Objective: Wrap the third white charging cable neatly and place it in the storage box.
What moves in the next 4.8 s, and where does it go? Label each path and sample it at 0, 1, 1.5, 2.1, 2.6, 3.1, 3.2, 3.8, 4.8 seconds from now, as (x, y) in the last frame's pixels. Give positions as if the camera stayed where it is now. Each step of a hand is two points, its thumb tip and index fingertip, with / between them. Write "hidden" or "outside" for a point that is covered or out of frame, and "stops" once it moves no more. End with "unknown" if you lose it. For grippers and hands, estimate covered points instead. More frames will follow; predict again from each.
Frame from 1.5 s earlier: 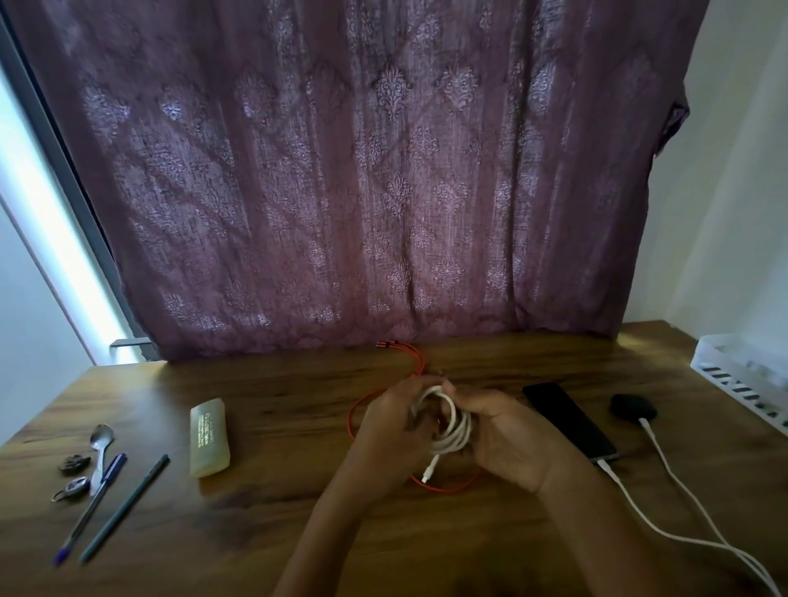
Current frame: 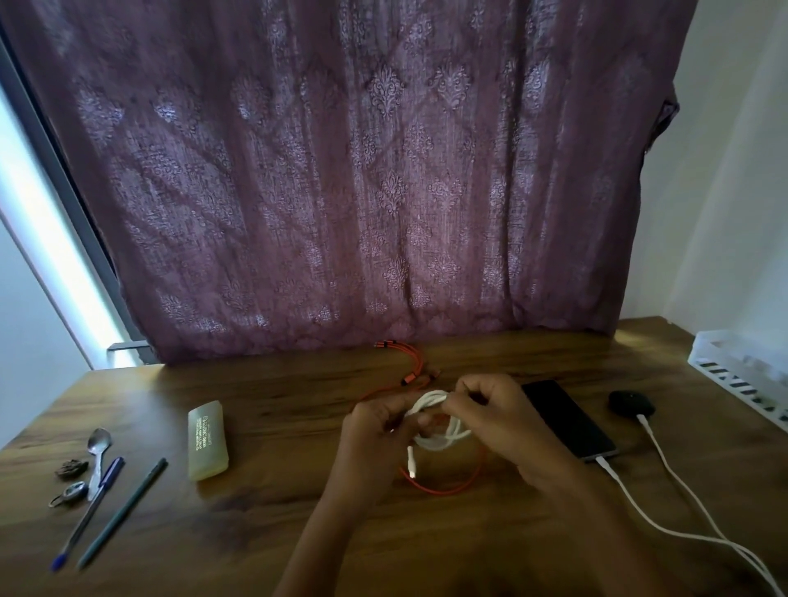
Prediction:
white charging cable: (437, 418) (409, 405) (401, 389) (398, 398) (416, 423) (423, 420) (424, 425) (426, 421) (410, 407)
left hand: (425, 414)/(450, 402) (389, 389)/(405, 384) (381, 380)/(390, 372) (380, 390)/(393, 385) (415, 400)/(422, 370) (408, 397)/(417, 387) (411, 399)/(418, 389) (414, 400)/(427, 379) (399, 400)/(405, 381)
right hand: (438, 402)/(459, 419) (473, 374)/(472, 378) (409, 417)/(407, 409) (432, 413)/(432, 391) (406, 404)/(409, 374) (423, 412)/(418, 355) (422, 416)/(414, 348) (430, 391)/(435, 379) (413, 406)/(419, 412)

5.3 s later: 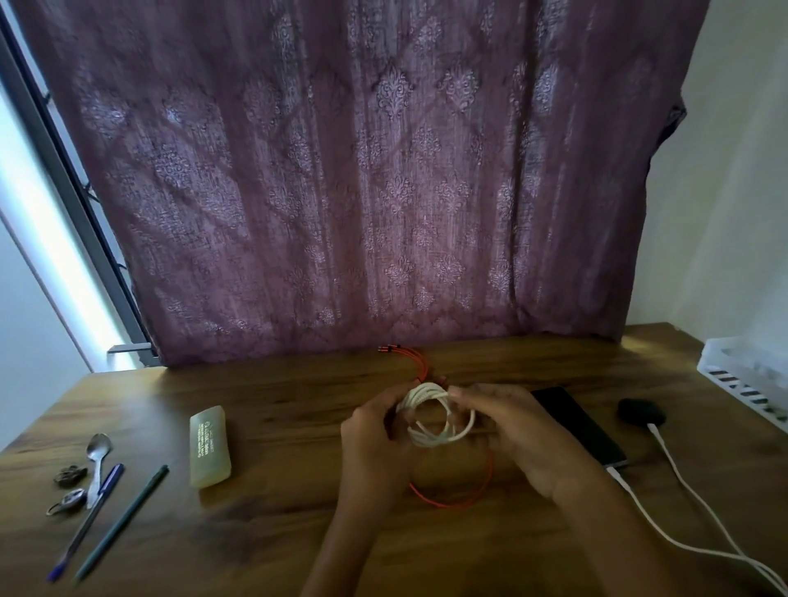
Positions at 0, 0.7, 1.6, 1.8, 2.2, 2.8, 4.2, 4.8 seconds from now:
white charging cable: (432, 414) (387, 407) (429, 444) (429, 438) (424, 423) (428, 416) (435, 424) (417, 416)
left hand: (422, 406)/(432, 386) (358, 404)/(373, 381) (426, 412)/(442, 398) (422, 411)/(432, 396) (414, 399)/(418, 385) (421, 398)/(424, 384) (414, 411)/(436, 390) (404, 420)/(412, 395)
right hand: (443, 393)/(438, 412) (482, 388)/(505, 403) (431, 396)/(435, 399) (436, 398)/(434, 400) (444, 391)/(438, 425) (425, 417)/(419, 425) (437, 400)/(456, 431) (472, 384)/(462, 386)

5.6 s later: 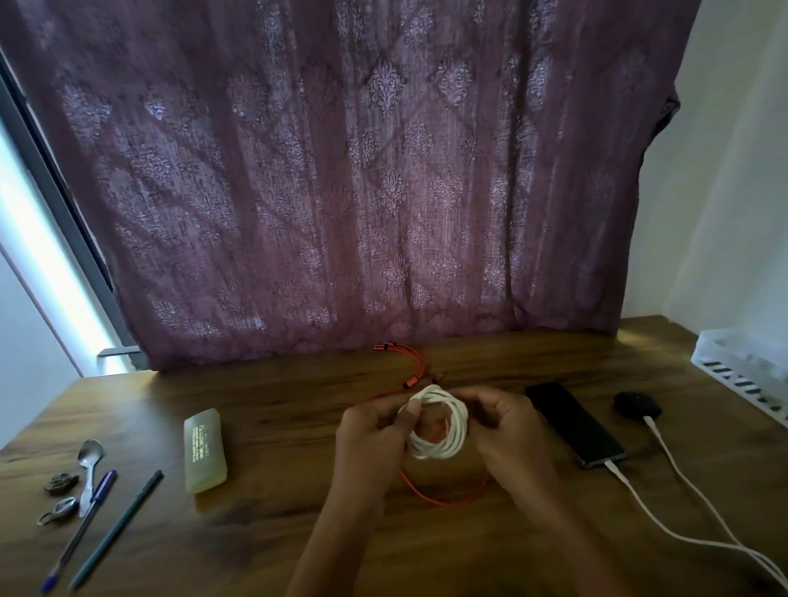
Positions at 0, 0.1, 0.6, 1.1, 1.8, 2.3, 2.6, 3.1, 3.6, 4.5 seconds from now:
white charging cable: (436, 422) (429, 415) (427, 413) (415, 411) (413, 413) (422, 426) (435, 454) (440, 426) (433, 424) (417, 413)
left hand: (415, 402)/(433, 400) (407, 397)/(423, 394) (404, 397)/(421, 396) (392, 397)/(401, 399) (387, 405)/(387, 389) (414, 429)/(414, 413) (439, 428)/(449, 408) (433, 403)/(444, 394) (423, 403)/(430, 400) (408, 399)/(406, 389)
right hand: (444, 410)/(434, 396) (445, 413)/(432, 400) (434, 416)/(457, 399) (446, 391)/(435, 394) (433, 402)/(429, 417) (451, 403)/(437, 401) (443, 414)/(437, 413) (456, 424)/(437, 414) (447, 435)/(454, 411) (437, 406)/(427, 432)

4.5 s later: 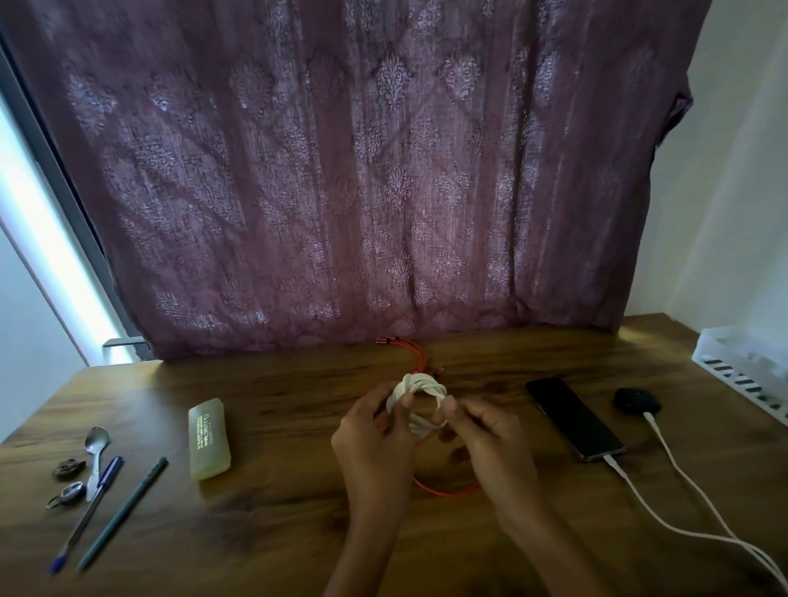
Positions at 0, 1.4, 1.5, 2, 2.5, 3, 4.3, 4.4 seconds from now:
white charging cable: (419, 402) (407, 405) (408, 405) (436, 395) (560, 382) outside (757, 368) (763, 365)
left hand: (410, 389)/(408, 380) (398, 410)/(400, 406) (398, 407)/(397, 406) (421, 399)/(419, 393) (553, 380)/(553, 374) (774, 350)/(761, 348) outside/(748, 344) outside/(750, 340)
right hand: (438, 396)/(428, 421) (431, 412)/(426, 404) (431, 409)/(423, 402) (456, 400)/(454, 388) (583, 385)/(587, 377) outside (780, 364)/(777, 369) outside/(783, 365)

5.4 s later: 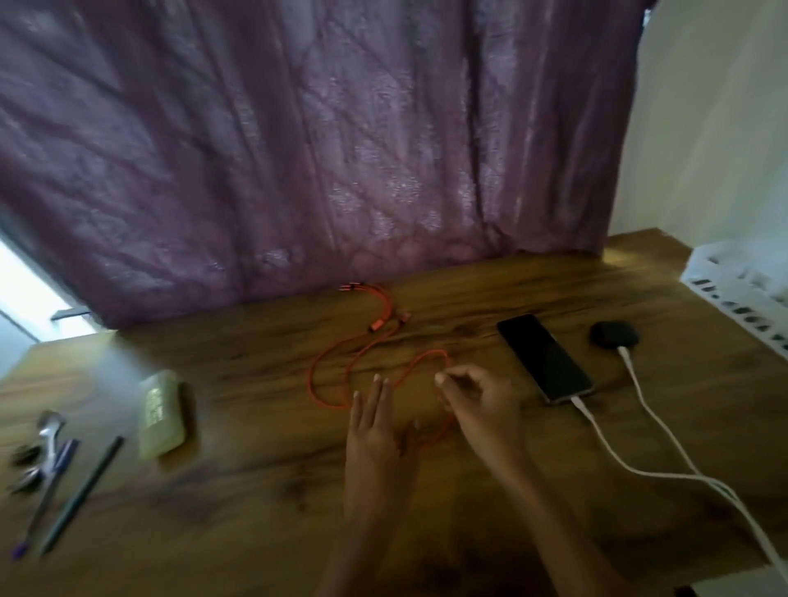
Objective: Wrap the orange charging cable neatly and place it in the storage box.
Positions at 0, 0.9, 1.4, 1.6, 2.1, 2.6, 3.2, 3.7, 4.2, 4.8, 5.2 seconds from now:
orange charging cable: (376, 357) (373, 348) (376, 352) (371, 345) (371, 321) (364, 317) (323, 351) (289, 385) (348, 379) (302, 341) (315, 360)
left hand: (415, 415)/(386, 371) (347, 331)/(331, 305) (349, 323)/(345, 301) (343, 333)/(346, 286) (305, 283)/(317, 230) (299, 342)/(339, 364) (240, 298)/(258, 299) (252, 322)/(263, 310) (316, 349)/(382, 387) (224, 301)/(302, 295) (295, 330)/(322, 337)
right hand: (438, 374)/(437, 378) (385, 318)/(373, 309) (384, 319)/(371, 318) (373, 320)/(362, 317) (371, 291)/(365, 286) (396, 292)/(390, 286) (340, 379)/(341, 362) (328, 404)/(337, 404) (367, 291)/(342, 276) (384, 375)/(376, 352) (331, 414)/(345, 409)

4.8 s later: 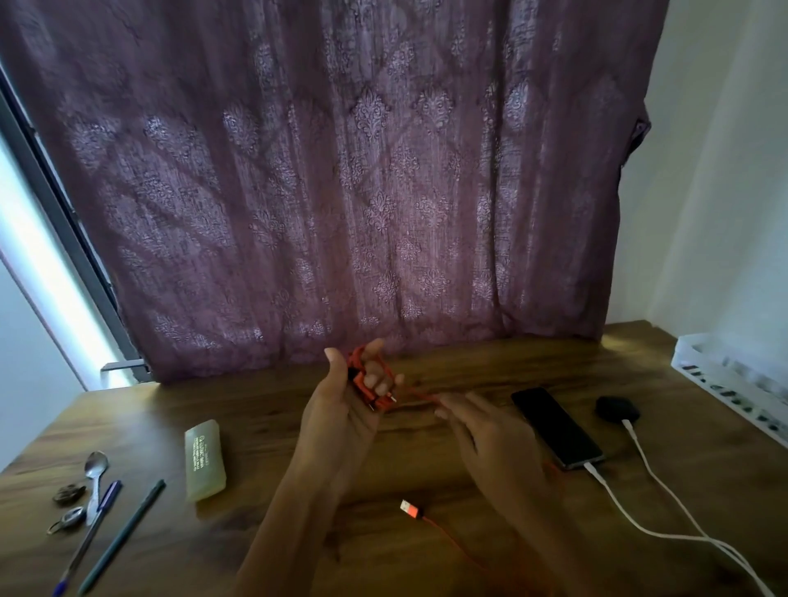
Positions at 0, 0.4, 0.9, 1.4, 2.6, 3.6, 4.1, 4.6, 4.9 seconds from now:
orange charging cable: (372, 384) (384, 398) (411, 406) (377, 365) (426, 380) (403, 377) (347, 352) (394, 386) (422, 396)
left hand: (335, 343)/(390, 343) (381, 369)/(400, 375) (397, 358)/(444, 401) (352, 328)/(393, 324) (413, 328)/(431, 366) (380, 339)/(381, 376) (335, 325)/(357, 331) (402, 376)/(419, 388) (409, 354)/(436, 391)
right hand: (442, 410)/(430, 396) (413, 429)/(416, 432) (453, 345)/(427, 334) (414, 410)/(403, 391) (427, 349)/(419, 339) (404, 372)/(399, 378) (401, 432)/(385, 421) (416, 360)/(409, 357) (419, 332)/(409, 331)

